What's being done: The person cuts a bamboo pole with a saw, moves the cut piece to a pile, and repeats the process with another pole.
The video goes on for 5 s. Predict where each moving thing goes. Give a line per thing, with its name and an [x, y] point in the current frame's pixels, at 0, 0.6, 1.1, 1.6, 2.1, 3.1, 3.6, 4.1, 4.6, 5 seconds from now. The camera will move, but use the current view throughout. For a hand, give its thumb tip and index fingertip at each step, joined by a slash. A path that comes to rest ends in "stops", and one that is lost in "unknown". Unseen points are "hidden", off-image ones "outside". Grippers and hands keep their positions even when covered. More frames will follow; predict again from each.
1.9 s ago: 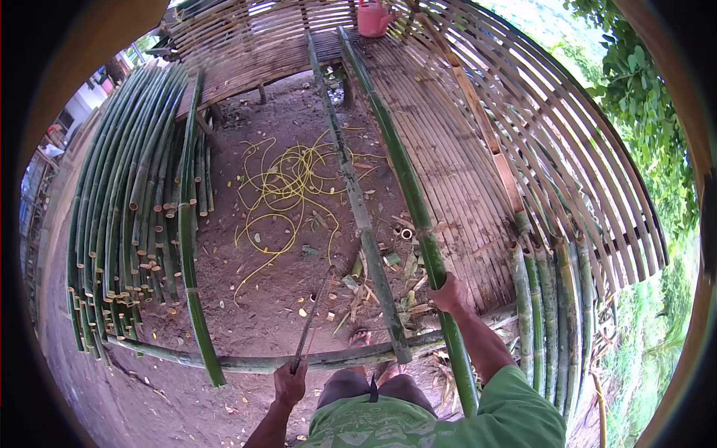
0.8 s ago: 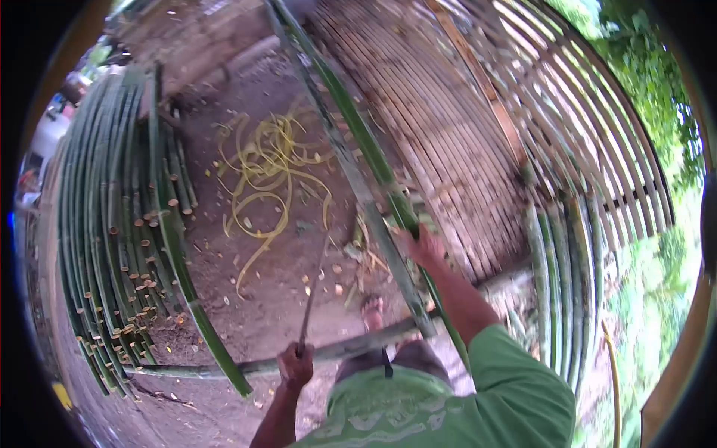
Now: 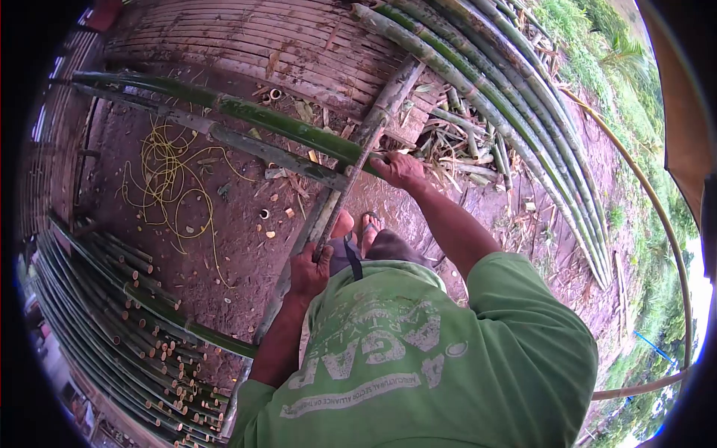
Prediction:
bow saw: [350, 185] [359, 180] [380, 192] [380, 199] [399, 173] [405, 174] [392, 203] [388, 159] [388, 206] [394, 148]
dark green bamboo pole: [237, 109] [247, 112] [260, 107] [270, 112] stops
left hand: [330, 247]/[322, 256] [339, 241]/[333, 251] [353, 256]/[347, 265] [359, 258]/[353, 269] [380, 233]/[374, 239] [388, 223]/[380, 227] [375, 265]/[366, 276] [366, 211]/[367, 216] [369, 266]/[362, 278] [372, 211]/[370, 208]
right hand: [373, 161]/[388, 165] [374, 157]/[390, 166] [395, 174]/[409, 164] [413, 184]/[411, 174] [415, 186]/[412, 178] [413, 190]/[411, 179] [415, 195]/[411, 184] [412, 191]/[411, 182] [416, 197]/[412, 188] [415, 188]/[413, 178]

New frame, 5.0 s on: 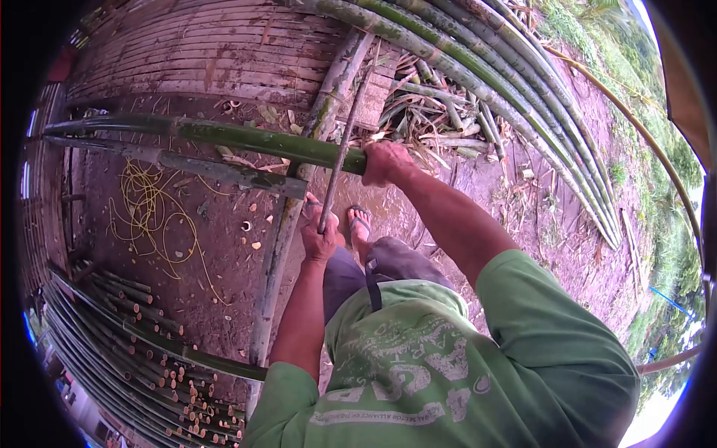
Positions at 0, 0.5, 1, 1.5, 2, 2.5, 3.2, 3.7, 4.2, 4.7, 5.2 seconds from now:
bow saw: [346, 137] [336, 197] [351, 144] [339, 180] [337, 206] [339, 204] [338, 210] [336, 228] [339, 246] [286, 338] [277, 349]
dark green bamboo pole: [202, 131] [199, 128] [203, 127] [204, 122] [204, 123] [201, 126] [203, 131] [201, 128] [185, 127] stops
short bamboo offcut: hidden hidden hidden hidden hidden [370, 163] [374, 193] [382, 190] [495, 183] hidden hidden
left hand: [332, 214]/[330, 210] [324, 272]/[321, 285] [339, 208]/[335, 218] [324, 242]/[320, 255] [323, 271]/[319, 279] [328, 270]/[325, 271] [318, 277]/[313, 284] [315, 295]/[308, 299] [308, 314]/[298, 320] [297, 335]/[291, 341] unknown
right hand: [378, 179]/[375, 167] [374, 179]/[375, 166] [373, 180]/[375, 166] [369, 171]/[370, 155] [369, 172]/[369, 155] [368, 171]/[370, 156] [356, 197]/[362, 180] [362, 192]/[366, 174] [488, 196]/[497, 175] unknown

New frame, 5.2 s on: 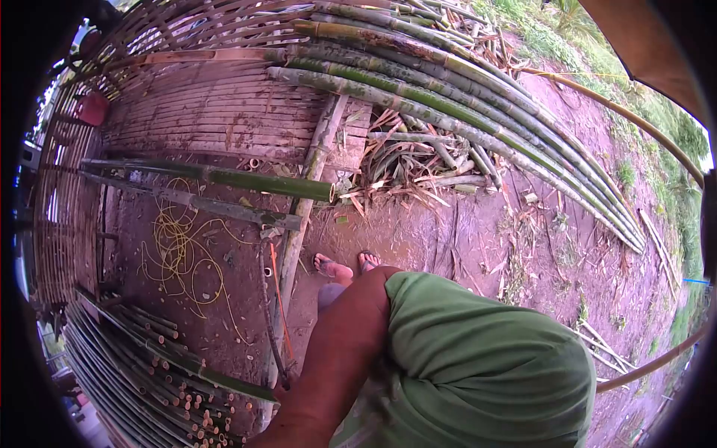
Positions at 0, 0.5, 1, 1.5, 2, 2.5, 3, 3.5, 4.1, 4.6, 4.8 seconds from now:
bow saw: [270, 341] [264, 353] [255, 385] [253, 390] [257, 396] [259, 439] outside [250, 367] [244, 288] [253, 281] [249, 289]
dark green bamboo pole: [213, 175] [194, 178] [175, 252] [173, 248] [161, 294] [158, 342] [191, 365] [171, 356] stops
mottled green bamboo pole: [470, 134] [470, 134] [470, 134] [470, 134] [470, 134] [470, 134] [470, 134] [470, 134] [423, 133] [399, 167] [401, 200]

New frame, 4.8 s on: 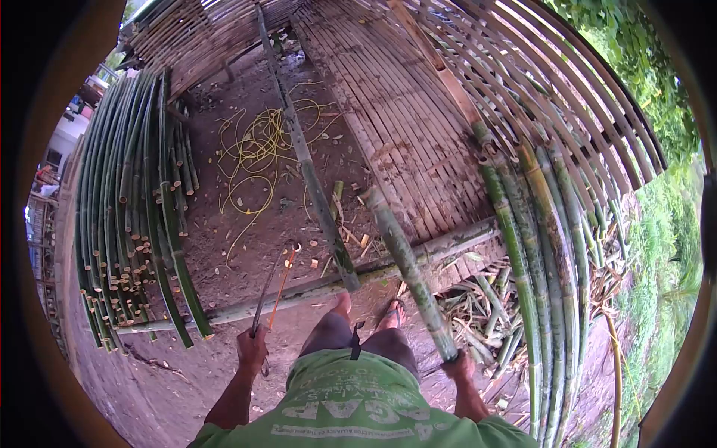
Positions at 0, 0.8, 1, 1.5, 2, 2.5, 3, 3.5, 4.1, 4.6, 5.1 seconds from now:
bow saw: [272, 291] [233, 265] [237, 259] [268, 272] [272, 283] [267, 287] [264, 282] [291, 261] [354, 291] [353, 299] [355, 332]
mottled green bamboo pole: [431, 319] [306, 116] [305, 138] [365, 226] [393, 230] [338, 190] [313, 183] [304, 200] [318, 225] [299, 230] [333, 262]
left hand: [262, 325]/[264, 341] [236, 310]/[243, 322] [239, 304]/[247, 316] [256, 313]/[259, 326] [262, 323]/[264, 340] [259, 332]/[261, 342] [255, 326]/[255, 338] [253, 322]/[247, 329] [306, 316]/[296, 318] [305, 325]/[297, 326] [309, 354]/[303, 353]
right hand: [444, 364]/[456, 354] [292, 72]/[312, 40] [380, 177]/[406, 136] [428, 391]/[438, 375] [411, 328]/[432, 296] [433, 351]/[446, 341] [417, 338]/[429, 329] [388, 329]/[403, 320] [393, 326]/[402, 313] [386, 333]/[400, 319] [379, 335]/[389, 324]

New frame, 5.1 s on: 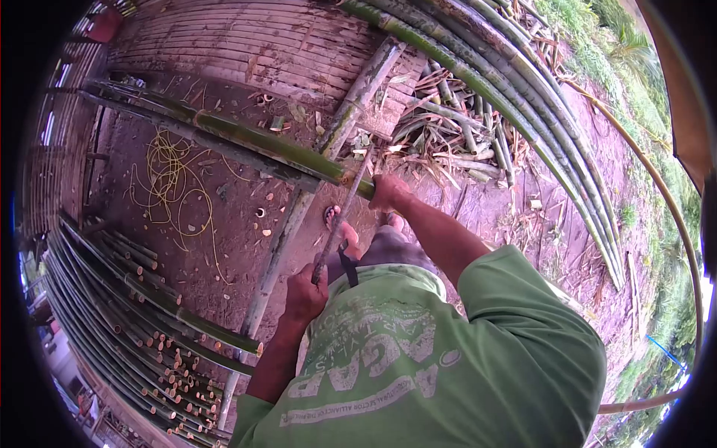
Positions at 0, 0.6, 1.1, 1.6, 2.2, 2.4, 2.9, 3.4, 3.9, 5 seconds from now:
bow saw: [344, 213] [355, 234] [360, 233] [377, 214] [398, 186] [373, 248] [380, 230] [380, 225] [388, 207] [398, 177]
mottled green bamboo pole: [230, 131] [269, 132] [280, 129] [279, 130] [277, 126] [276, 131] [282, 137] [291, 139] [290, 140] [282, 135]
left hand: [324, 271]/[319, 276] [337, 293]/[331, 302] [343, 286]/[336, 297] [362, 260]/[354, 268] [380, 237]/[372, 242] [363, 301]/[355, 304] [372, 283]/[364, 293] [371, 282]/[361, 295] [381, 253]/[372, 263] [388, 218]/[380, 221]
right hand: [374, 205]/[375, 190] [394, 216]/[392, 202] [395, 218]/[397, 208] [389, 218]/[393, 209] [389, 218]/[390, 207] [391, 217]/[391, 208] [389, 218]/[390, 207] [398, 217]/[393, 211] [396, 217]/[393, 208] [390, 214]/[393, 203]

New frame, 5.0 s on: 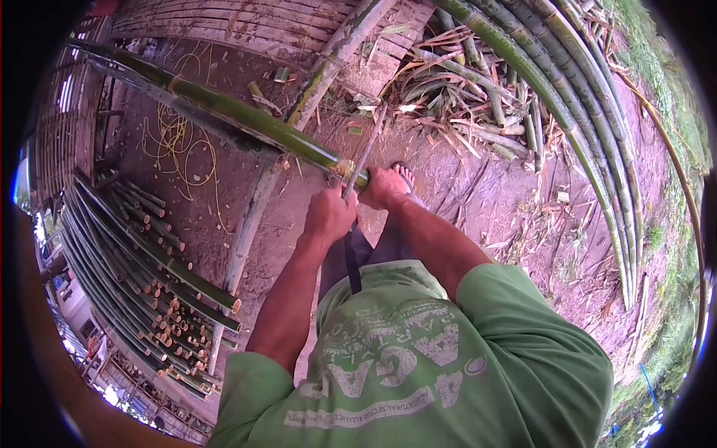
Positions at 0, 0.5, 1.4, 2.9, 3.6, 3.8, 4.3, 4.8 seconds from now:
bow saw: [366, 151] [363, 160] [360, 158] [347, 186] [351, 169] [343, 199] [328, 206] [283, 283]
long thin bamboo offcut: hidden hidden hidden [379, 194] [383, 194] [383, 186] [400, 188] [359, 155]
left hand: [345, 201]/[338, 204] [341, 220]/[332, 222] [339, 220]/[331, 219] [328, 242]/[323, 244] [329, 230]/[324, 232] [326, 251]/[320, 251] [310, 251]/[305, 255] [273, 334]/[271, 338]
right hand: [362, 192]/[370, 178] [367, 192]/[371, 177] [362, 197]/[369, 177] [365, 202]/[373, 183] [371, 189]/[378, 170] [372, 190]/[378, 171] [379, 188]/[387, 166] [274, 112]/[289, 77]

